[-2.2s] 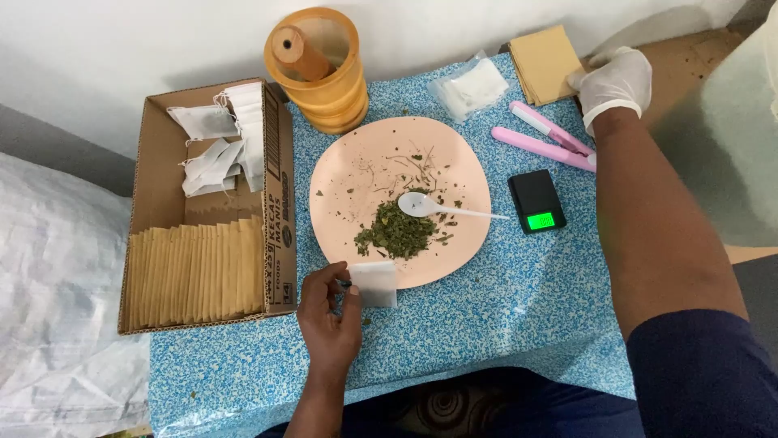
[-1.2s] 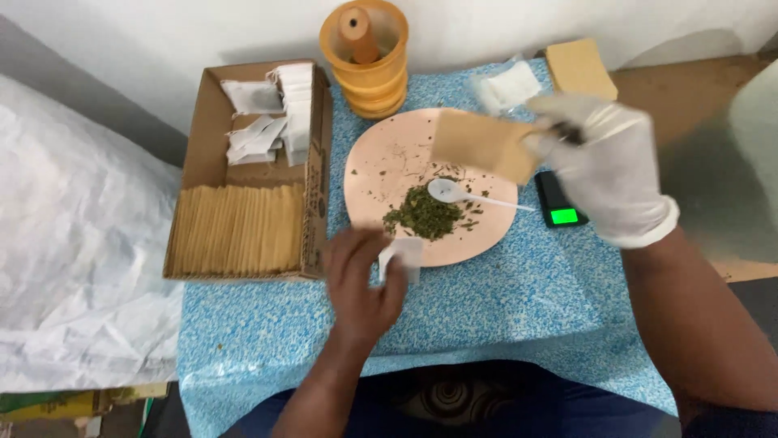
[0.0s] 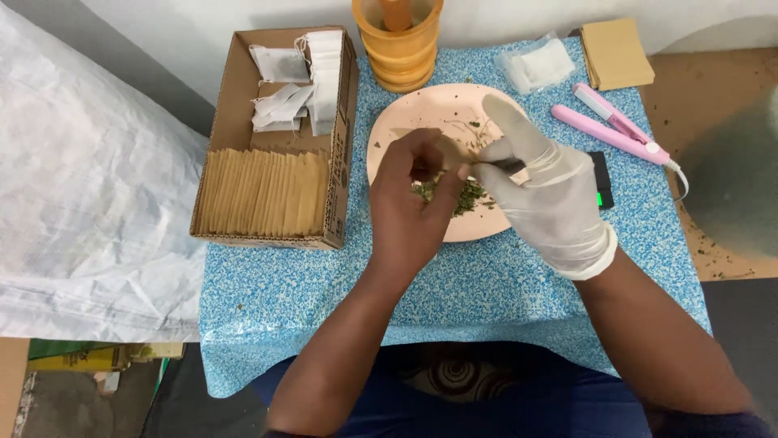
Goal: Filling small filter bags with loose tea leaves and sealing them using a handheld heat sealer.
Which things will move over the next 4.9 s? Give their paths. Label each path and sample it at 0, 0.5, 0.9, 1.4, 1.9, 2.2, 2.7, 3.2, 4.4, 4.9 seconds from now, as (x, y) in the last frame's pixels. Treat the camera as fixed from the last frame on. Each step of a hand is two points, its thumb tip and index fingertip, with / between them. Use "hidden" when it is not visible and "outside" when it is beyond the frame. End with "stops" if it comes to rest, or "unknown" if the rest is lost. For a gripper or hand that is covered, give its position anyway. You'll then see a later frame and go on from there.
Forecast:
brown paper pouch: (455, 153) (461, 146) (457, 129) (452, 148) (457, 151) (461, 159) (466, 159) (478, 146) (453, 159) (468, 158)
left hand: (458, 170)/(436, 137) (455, 172)/(448, 140) (452, 177)/(448, 141) (468, 182)/(458, 147) (464, 184)/(460, 147) (460, 177)/(455, 149) (456, 169)/(458, 150) (467, 156)/(471, 132) (413, 167)/(403, 144) (431, 150)/(442, 143)
right hand: (484, 168)/(488, 98) (476, 168)/(473, 118) (466, 186)/(470, 118) (468, 188)/(466, 132) (472, 194)/(469, 137) (479, 168)/(474, 148) (495, 174)/(480, 170) (485, 165)/(480, 151) (483, 170)/(488, 156) (476, 169)/(477, 137)

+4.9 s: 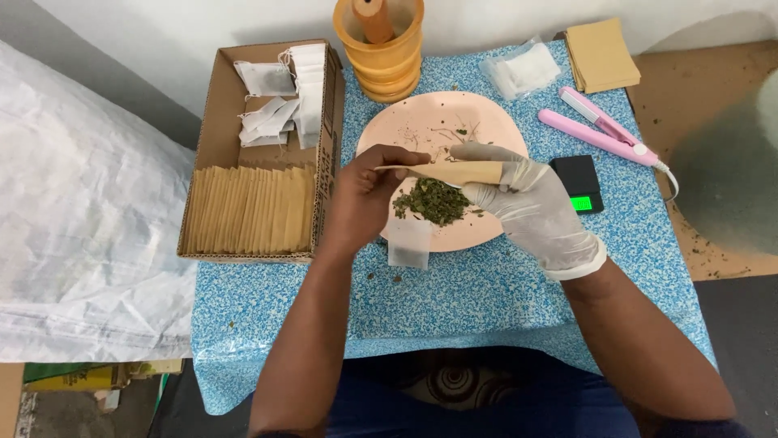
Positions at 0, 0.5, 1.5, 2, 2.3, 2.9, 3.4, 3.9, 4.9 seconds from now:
white filter tea bag: (410, 243) (410, 243) (410, 243) (410, 243) (410, 243) (410, 243) (399, 253) (406, 244) (466, 198)
brown paper pouch: (447, 173) (440, 200) (442, 207) (445, 205) (444, 213) (404, 212) (365, 224) (368, 224) (424, 210)
left hand: (411, 165)/(421, 158) (438, 241)/(462, 164) (427, 236)/(465, 175) (429, 236)/(457, 166) (427, 241)/(455, 176) (406, 239)/(412, 180) (366, 248)/(370, 184) (369, 246)/(370, 184) (436, 227)/(412, 173)
right hand: (455, 185)/(455, 152) (487, 189)/(448, 137) (461, 212)/(467, 221) (466, 214)/(445, 189) (486, 215)/(506, 217) (468, 217)/(448, 197) (387, 229)/(384, 209) (405, 233)/(396, 217) (494, 188)/(486, 168)

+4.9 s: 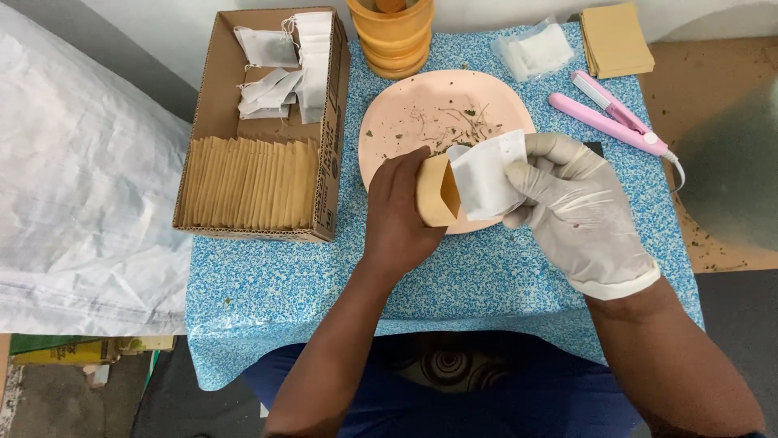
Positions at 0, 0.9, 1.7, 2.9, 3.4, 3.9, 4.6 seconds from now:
white filter tea bag: (491, 175) (485, 166) (479, 175) (469, 189) hidden hidden hidden
brown paper pouch: (435, 191) (434, 186) (433, 183) (448, 188) (452, 203) (454, 212) (462, 227)
left hand: (446, 209)/(425, 152) (447, 209)/(423, 147) (438, 203)/(421, 146) (435, 211)/(438, 148) (456, 231)/(466, 172) (450, 243)/(478, 182) (457, 248)/(501, 201)
right hand: (515, 169)/(507, 148) (511, 162)/(503, 141) (491, 180)/(492, 155) (483, 182)/(483, 160) (478, 184)/(481, 197) (472, 211)/(474, 210) (469, 228)/(473, 223)

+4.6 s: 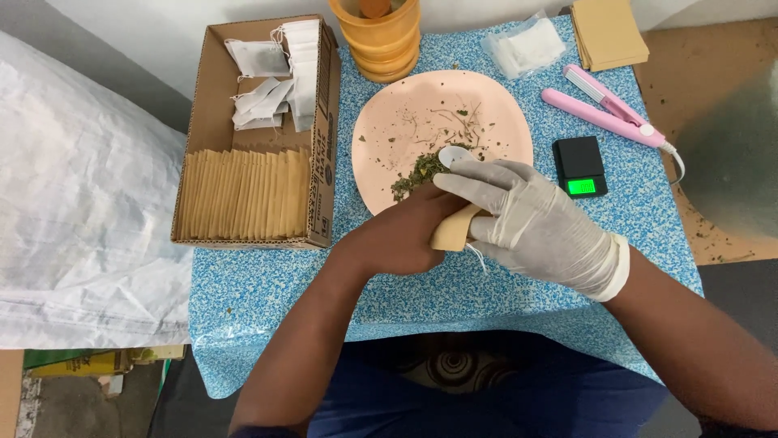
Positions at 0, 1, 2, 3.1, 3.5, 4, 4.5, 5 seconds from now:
brown paper pouch: (453, 227) (453, 210) (433, 207) (426, 210) (423, 206) (422, 208) (419, 208) (413, 205)
left hand: (450, 249)/(492, 199) (401, 208)/(435, 179) (412, 186)/(404, 157) (405, 192)/(397, 161) (396, 189)/(390, 162) (397, 189)/(392, 161) (394, 189)/(389, 162) (383, 188)/(381, 163)
right hand: (461, 229)/(464, 223) (489, 213)/(465, 179) (471, 216)/(442, 172) (458, 226)/(437, 195) (450, 229)/(468, 235) (452, 233)/(464, 238) (444, 234)/(454, 234) (440, 259)/(445, 229)

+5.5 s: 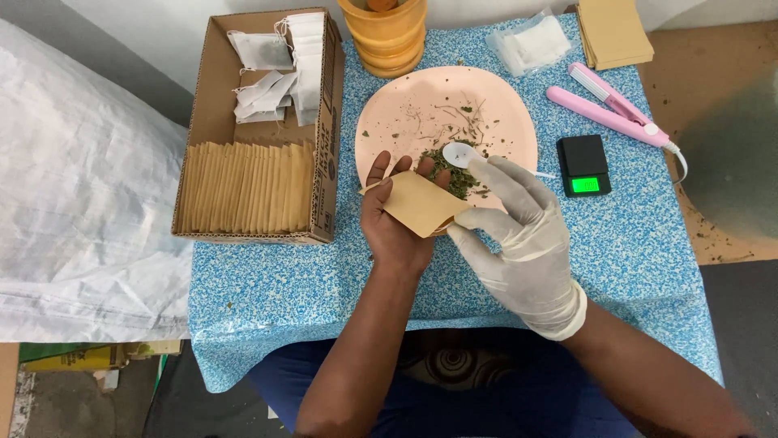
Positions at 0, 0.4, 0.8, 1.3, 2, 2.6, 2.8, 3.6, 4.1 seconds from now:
right hand: (453, 214)/(459, 220) (471, 205)/(457, 224) (481, 213)/(450, 218) (467, 218)/(452, 215) (472, 220)/(446, 220) (466, 221)/(455, 215) (471, 219)/(450, 216) (462, 219)/(448, 216) (452, 226)/(442, 223)

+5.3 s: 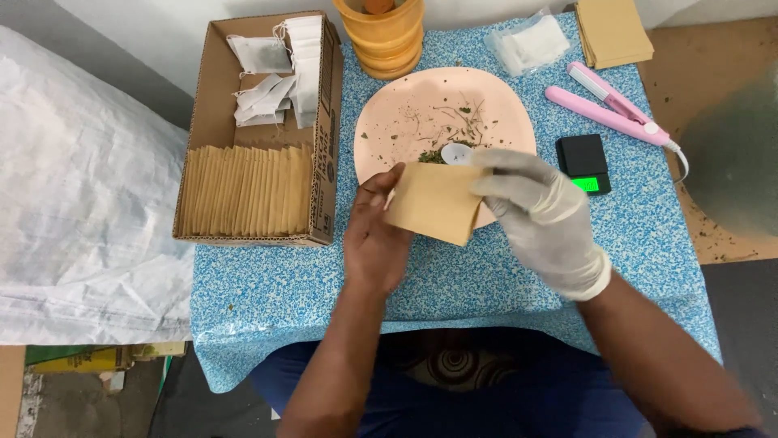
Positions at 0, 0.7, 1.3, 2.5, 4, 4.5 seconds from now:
brown paper pouch: (438, 202) (433, 240) (412, 221) (426, 212) (441, 219) (435, 222)
pink handheld heat sealer: (611, 108) (611, 108) (617, 104) (485, 179) (466, 190) (459, 197)
left hand: (378, 200)/(389, 175) (429, 233)/(429, 217) (401, 213)/(400, 202) (416, 199)/(416, 184) (421, 207)/(423, 195) (418, 209)/(420, 191)
right hand: (478, 191)/(474, 183) (450, 193)/(428, 179) (622, 128)/(612, 99) (492, 204)/(482, 147) (466, 202)/(462, 154) (456, 215)/(473, 176)

